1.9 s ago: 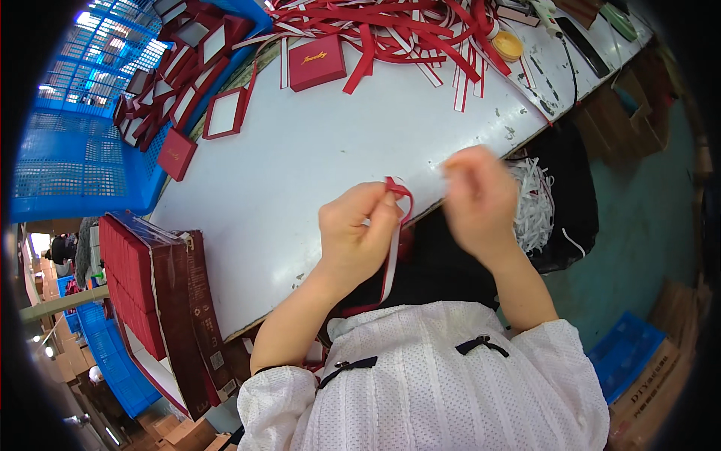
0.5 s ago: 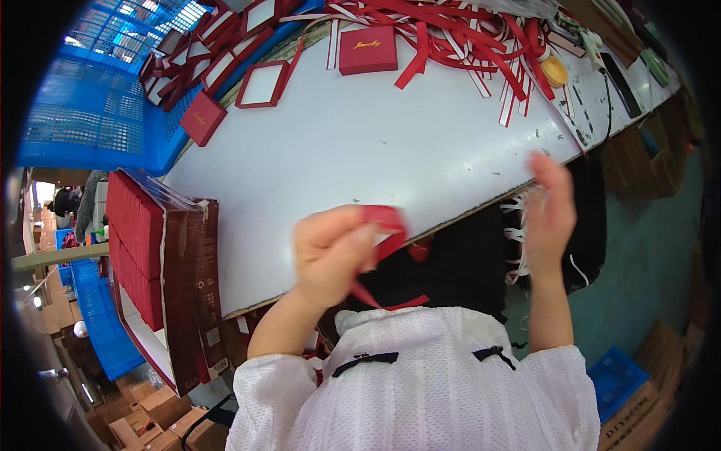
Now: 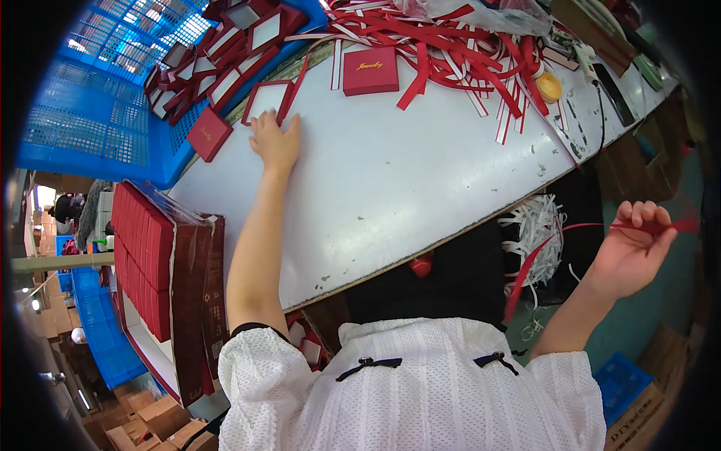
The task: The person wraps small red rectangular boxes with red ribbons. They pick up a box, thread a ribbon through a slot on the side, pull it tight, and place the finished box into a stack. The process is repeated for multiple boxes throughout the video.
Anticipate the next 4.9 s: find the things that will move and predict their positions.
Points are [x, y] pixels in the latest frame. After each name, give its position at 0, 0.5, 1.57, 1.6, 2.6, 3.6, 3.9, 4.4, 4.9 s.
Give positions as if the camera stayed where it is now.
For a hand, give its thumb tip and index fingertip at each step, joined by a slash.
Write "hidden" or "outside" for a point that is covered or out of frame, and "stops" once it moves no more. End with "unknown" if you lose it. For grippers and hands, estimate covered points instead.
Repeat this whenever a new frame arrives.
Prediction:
red jewelry box lid: [268, 101] [381, 158] [411, 202] [411, 202] [370, 191] [403, 193] [401, 196] [401, 192] [407, 206]
red ribbon strip: [614, 227] [486, 190] [436, 236] [437, 237] [431, 220] [435, 228] [447, 222] [430, 223] [444, 212]
left hand: [288, 115]/[272, 111] [324, 183]/[356, 163] [421, 238]/[419, 202] [420, 239]/[418, 204] [346, 209]/[358, 187] [353, 191]/[390, 185] [349, 194]/[389, 184] [367, 192]/[393, 181] [340, 199]/[364, 196]
right hand: [671, 233]/[657, 214] [468, 204]/[460, 205] [448, 251]/[459, 258] [448, 251]/[460, 259] [479, 219]/[468, 218] [466, 238]/[455, 208] [467, 224]/[455, 195] [455, 221]/[450, 204] [469, 208]/[462, 194]

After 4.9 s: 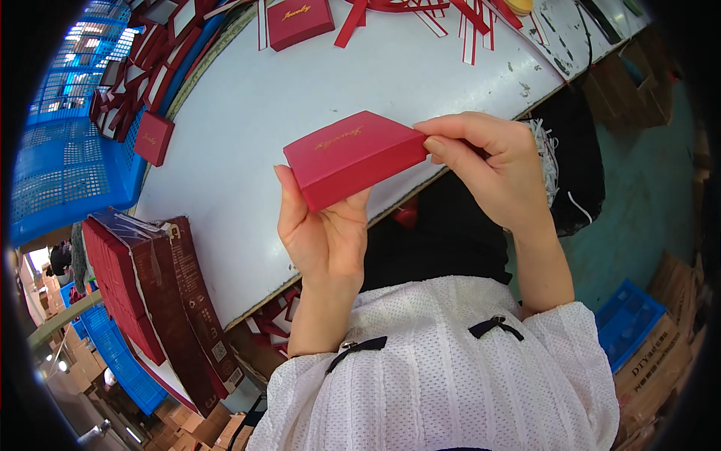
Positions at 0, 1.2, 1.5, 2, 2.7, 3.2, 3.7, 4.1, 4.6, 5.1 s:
red jewelry box lid: [354, 157] [328, 145] [351, 163] [359, 171] [368, 186] [379, 188] [208, 270] [102, 289] [97, 297] [90, 312]
red ribbon strip: [406, 154] [390, 172] [414, 153] [433, 182] [397, 185] [387, 191] hidden hidden hidden hidden
red ribbon strip: hidden hidden hidden hidden hidden hidden [431, 3] [435, 32] [384, 194] [367, 235]
left hand: [273, 169]/[295, 158] [253, 158]/[284, 142] [274, 168]/[301, 162] [291, 171]/[326, 156] [319, 167]/[365, 146] [376, 180]/[363, 160] [150, 325]/[171, 315] [92, 317]/[94, 308] [66, 263]/[65, 259] [323, 217]/[334, 226]
right hand: [438, 144]/[425, 127] [454, 161]/[446, 142] [434, 143]/[427, 126] [459, 153]/[463, 116] [429, 167]/[434, 114] [415, 120]/[403, 128] [448, 27]/[443, 22] [439, 31]/[426, 27] [409, 140]/[402, 157] [355, 207]/[369, 218]

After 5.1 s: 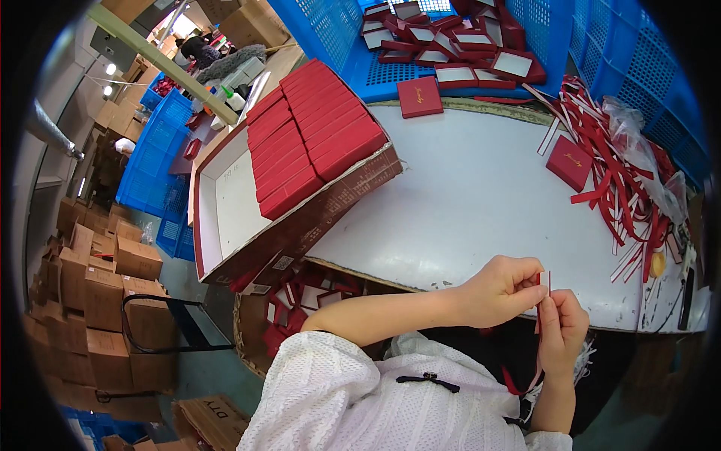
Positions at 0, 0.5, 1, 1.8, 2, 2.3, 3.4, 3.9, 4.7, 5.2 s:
red ribbon strip: [541, 316] [535, 340] [526, 257] [599, 342] [623, 370] [616, 389] [595, 323] [598, 328] [605, 330] [607, 331]
white ribbon backing strip: [545, 282] [551, 291] [603, 337] hidden hidden hidden hidden hidden hidden hidden
red jewelry box lid: [569, 163] [569, 163] [569, 163] [569, 163] [569, 163] [567, 162] [563, 301] [574, 301] [589, 297] [589, 295]
left hand: [542, 289]/[535, 297] [542, 290]/[540, 297] [465, 221]/[478, 217] [586, 325]/[601, 319] [590, 231]/[600, 209] [563, 187]/[564, 145] [533, 330]/[552, 271] [544, 334]/[564, 273] [559, 334]/[582, 266] [565, 319]/[568, 255]
right hand: [545, 298]/[542, 309] [555, 295]/[561, 284] [623, 364]/[626, 352] [598, 338]/[598, 329] [648, 381]/[630, 376] [611, 394]/[584, 399] [560, 334]/[569, 341] [565, 337]/[578, 340] [577, 335]/[587, 337] [579, 333]/[591, 335]

